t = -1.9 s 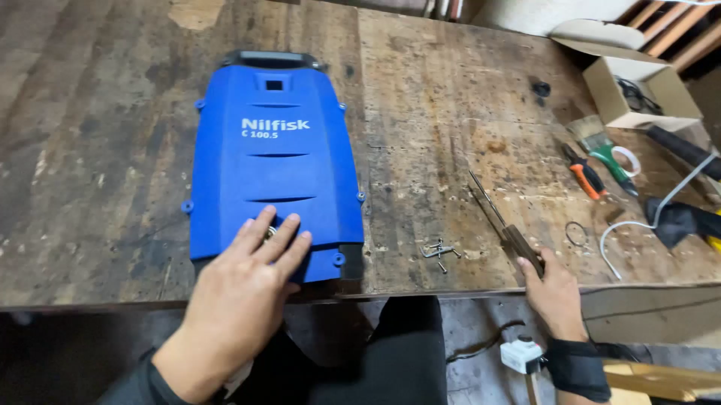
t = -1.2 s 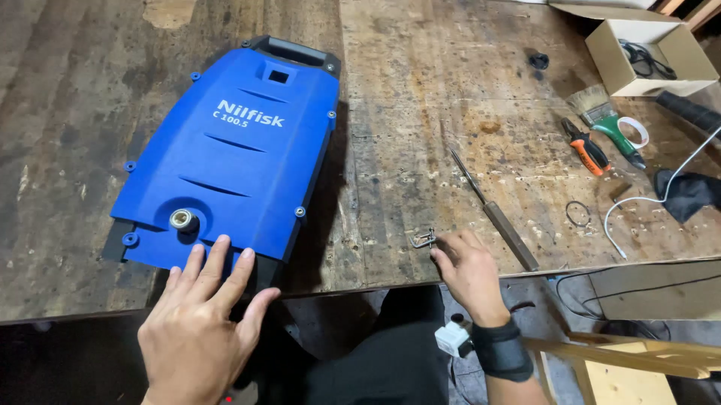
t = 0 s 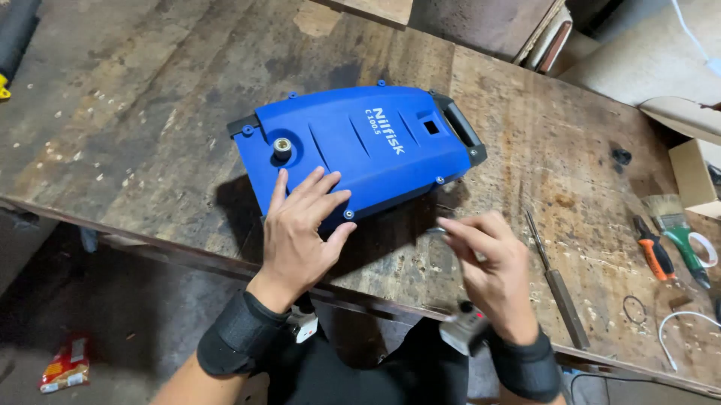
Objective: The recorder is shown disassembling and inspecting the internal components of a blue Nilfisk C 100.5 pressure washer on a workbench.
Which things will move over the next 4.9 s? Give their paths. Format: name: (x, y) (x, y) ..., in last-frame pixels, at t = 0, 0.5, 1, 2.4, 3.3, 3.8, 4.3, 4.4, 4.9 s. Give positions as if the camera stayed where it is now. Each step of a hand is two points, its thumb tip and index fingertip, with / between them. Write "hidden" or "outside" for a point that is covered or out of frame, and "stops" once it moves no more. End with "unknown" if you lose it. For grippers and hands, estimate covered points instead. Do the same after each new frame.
silver Allen key: (437, 231) (342, 209) (341, 209) (350, 209) (331, 173) (305, 194) (329, 240) (334, 242) (345, 239)
left hand: (349, 227)/(347, 195) (342, 228)/(343, 204) (346, 220)/(347, 211) (349, 216)/(349, 212) (343, 214)/(346, 210) (346, 229)/(319, 160) (353, 273)/(350, 192) (351, 279)/(354, 199) (346, 226)/(351, 213)
right hand: (447, 237)/(445, 218) (361, 212)/(360, 199) (360, 218)/(360, 206) (361, 223)/(359, 209) (345, 194)/(342, 181) (341, 205)/(321, 190) (357, 234)/(339, 222) (359, 234)/(341, 222) (372, 247)/(358, 224)

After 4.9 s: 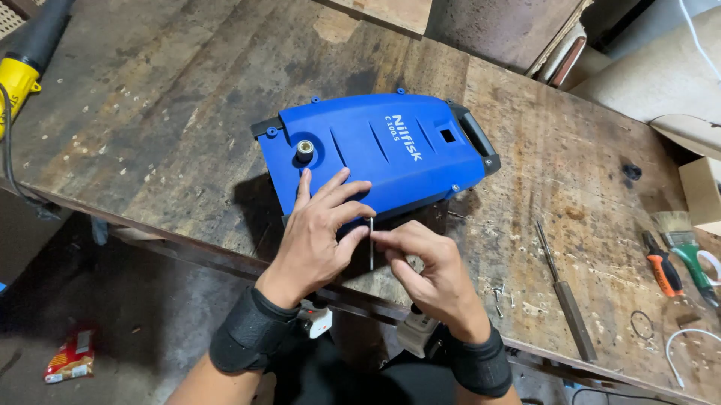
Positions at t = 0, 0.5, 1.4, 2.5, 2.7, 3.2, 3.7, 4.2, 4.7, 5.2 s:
silver Allen key: (372, 244) (380, 227) (388, 219) (381, 205) (379, 200) (373, 182) (348, 185) (349, 245) (383, 218) (378, 197)
left hand: (362, 231)/(369, 218) (366, 221)/(368, 216) (366, 225)/(366, 212) (367, 224)/(366, 216) (368, 219)/(365, 216) (361, 218)/(360, 216) (365, 217)/(326, 164) (366, 248)/(360, 192) (371, 261)/(376, 201) (370, 218)/(367, 214)
right hand: (389, 252)/(376, 230) (388, 259)/(386, 231) (410, 230)/(407, 219) (403, 193)/(394, 189) (396, 187)/(386, 178) (363, 195)/(375, 166) (360, 205)/(360, 197) (362, 233)/(359, 221) (395, 231)/(391, 213) (383, 200)/(378, 191)

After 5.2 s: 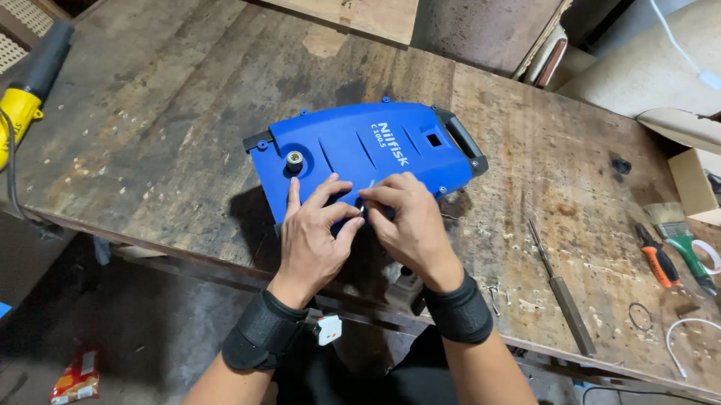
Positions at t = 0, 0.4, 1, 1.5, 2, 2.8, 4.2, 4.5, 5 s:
blue Nilfisk pressure washer: (360, 161) (362, 161) (364, 161) (369, 164) (376, 173) (376, 168) (387, 168) (391, 171) (369, 178)
silver Allen key: (365, 200) (341, 197) (386, 215) (407, 265) (436, 295) (489, 302) (515, 305) (500, 302) (401, 220)
left hand: (359, 221)/(357, 218) (352, 225)/(353, 217) (356, 228)/(358, 221) (366, 224)/(356, 223) (376, 228)/(359, 219) (360, 206)/(351, 206) (380, 213)/(346, 207) (360, 232)/(360, 195) (362, 213)/(366, 203)
right hand: (371, 203)/(365, 194) (357, 205)/(347, 181) (401, 228)/(393, 218) (423, 282)/(414, 265) (449, 312)/(443, 292) (493, 317)/(492, 301) (519, 318)/(520, 301) (505, 315)/(505, 297) (408, 222)/(402, 217)

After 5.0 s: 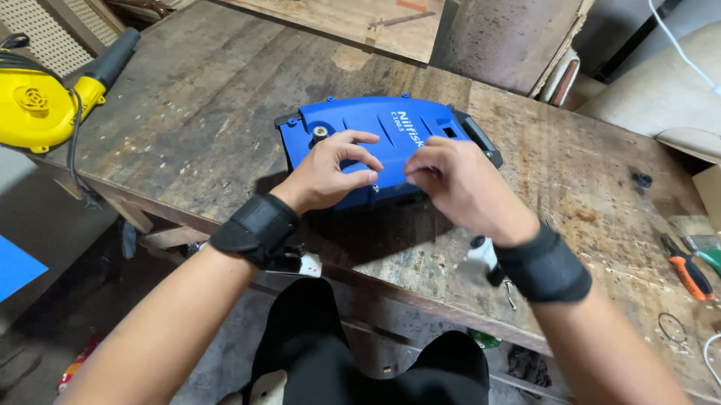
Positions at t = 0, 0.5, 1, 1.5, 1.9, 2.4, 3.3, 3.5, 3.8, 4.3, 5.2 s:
blue Nilfisk pressure washer: (381, 149) (373, 138) (367, 139) (370, 143) (374, 141) stops
silver Allen key: (407, 177) (375, 159) (376, 153) (377, 157) (376, 157) (378, 154) (380, 153) (379, 153) (375, 158) stops
left hand: (372, 180)/(376, 172) (379, 177)/(382, 171) (375, 178)/(375, 175) (377, 186)/(374, 182) (379, 187)/(375, 179) (373, 188)/(372, 180) (373, 192)/(366, 185) (374, 190)/(369, 183) (377, 187)/(373, 182) (379, 186)/(374, 177) (380, 189)/(370, 184)
right hand: (413, 180)/(408, 174) (388, 159)/(375, 160) (395, 154)/(379, 145) (385, 154)/(386, 148) (384, 156)/(371, 145) (381, 157)/(386, 156) (380, 153)/(387, 150) (382, 154)/(386, 150) (383, 160)/(368, 153) (386, 162)/(375, 150) (385, 161)/(381, 149)

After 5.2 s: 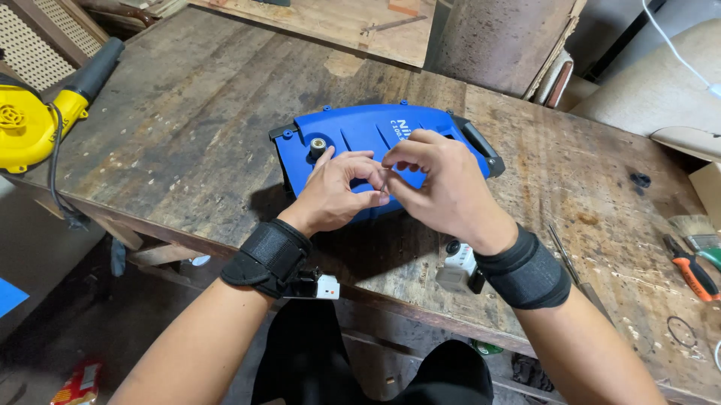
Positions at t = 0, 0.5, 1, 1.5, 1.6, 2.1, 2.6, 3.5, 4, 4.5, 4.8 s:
blue Nilfisk pressure washer: (380, 154) (378, 154) (379, 154) (378, 154) (378, 154) (377, 154) (378, 155) (377, 153) (381, 155) (393, 161) (389, 163)
silver Allen key: (385, 175) (380, 182) (383, 175) (383, 175) (385, 180) (382, 180) (386, 182) (388, 176) (384, 182) (602, 301) (651, 315)
small silver screw: (382, 196) (380, 194) (379, 195) (380, 196) (382, 196) (377, 197) (381, 194) (380, 196) (379, 198) (381, 196) (478, 256)
left hand: (386, 203)/(375, 197) (384, 203)/(374, 196) (384, 205)/(373, 198) (385, 206)/(376, 198) (385, 206)/(376, 197) (385, 203)/(373, 197) (383, 206)/(378, 200) (384, 207)/(369, 198) (379, 209)/(371, 206) (384, 209)/(376, 200) (470, 262)/(469, 255)
right hand: (391, 176)/(388, 164) (400, 183)/(381, 178) (396, 176)/(381, 165) (379, 183)/(384, 175) (393, 183)/(384, 174) (394, 182)/(377, 166) (403, 174)/(387, 167) (397, 180)/(385, 166) (413, 181)/(404, 176) (634, 321)/(644, 314) (684, 334)/(688, 334)

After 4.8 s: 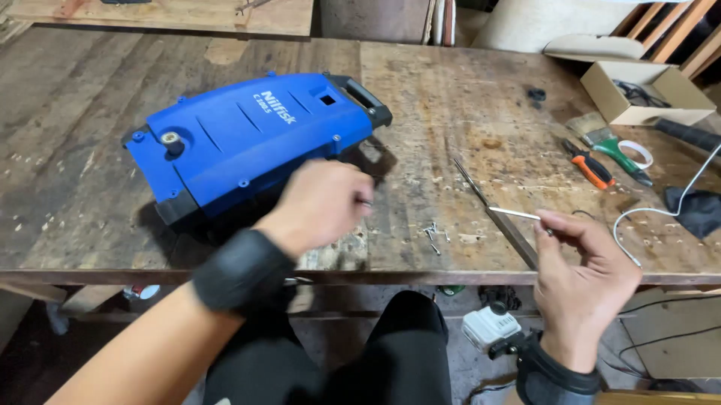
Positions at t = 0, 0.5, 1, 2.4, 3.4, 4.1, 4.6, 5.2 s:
blue Nilfisk pressure washer: (250, 137) (250, 137) (250, 137) (247, 139) (166, 165) (161, 151) (166, 149) (166, 148)
silver Allen key: (517, 214) (532, 222) (528, 221) (448, 233) (283, 186) (270, 175) (282, 172) (288, 168)
small silver screw: (336, 137) (336, 137) (336, 137) (336, 137) (296, 196) (303, 194) stops
left hand: (362, 212)/(359, 206) (408, 220)/(408, 218) (379, 162)/(376, 153) (313, 166)/(312, 115) (281, 178)/(291, 170) (287, 193)/(285, 186) (290, 195)/(288, 187) (288, 194)/(281, 186)
right hand: (543, 222)/(546, 222) (556, 231)/(565, 224) (553, 231)/(560, 224) (477, 241)/(480, 229) (299, 173)/(284, 164) (281, 186)/(268, 160) (294, 180)/(288, 161) (295, 157)/(283, 161)

